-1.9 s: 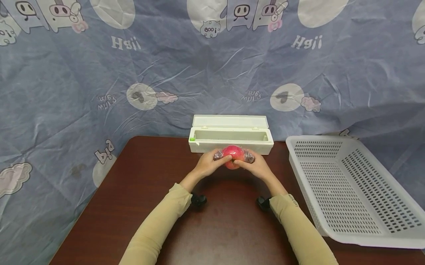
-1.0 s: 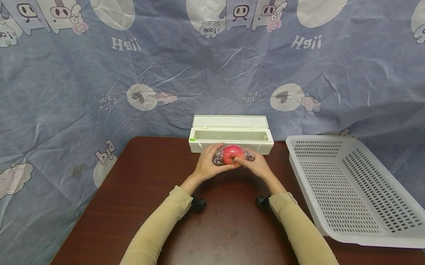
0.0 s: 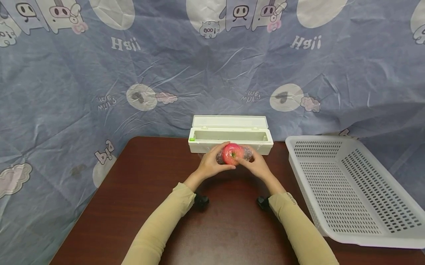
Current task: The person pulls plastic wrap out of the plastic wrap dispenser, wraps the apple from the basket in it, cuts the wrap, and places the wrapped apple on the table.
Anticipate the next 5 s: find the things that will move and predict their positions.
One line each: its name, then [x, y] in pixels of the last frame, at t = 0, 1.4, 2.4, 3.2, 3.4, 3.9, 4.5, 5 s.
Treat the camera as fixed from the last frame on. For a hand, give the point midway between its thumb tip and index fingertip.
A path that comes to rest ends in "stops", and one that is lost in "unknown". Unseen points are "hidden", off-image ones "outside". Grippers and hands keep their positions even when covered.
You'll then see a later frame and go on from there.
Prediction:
right hand: [242, 152] [242, 159] stops

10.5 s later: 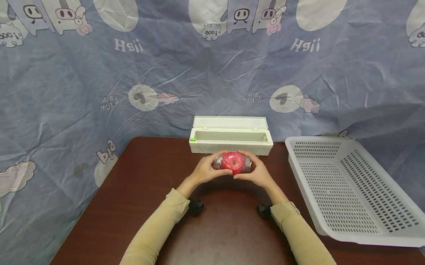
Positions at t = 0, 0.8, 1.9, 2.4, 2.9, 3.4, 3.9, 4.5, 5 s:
clear plastic wrap sheet: [246, 163] [246, 163] [246, 160] [245, 157] [244, 156] [243, 155] [238, 156] stops

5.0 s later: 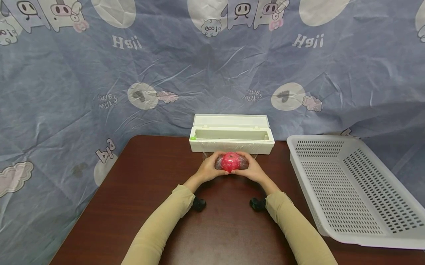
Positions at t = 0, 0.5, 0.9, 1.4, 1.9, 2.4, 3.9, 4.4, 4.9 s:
clear plastic wrap sheet: [238, 157] [237, 157] [237, 159] [236, 159] [224, 159] [224, 159] [224, 159] [215, 158] [215, 158]
left hand: [232, 163] [233, 164] [233, 164] [229, 161] [218, 150] [204, 139] [199, 140] stops
right hand: [239, 162] [238, 162] [239, 162] [240, 159] [237, 151] [230, 142] [211, 135] [208, 137] [206, 138]

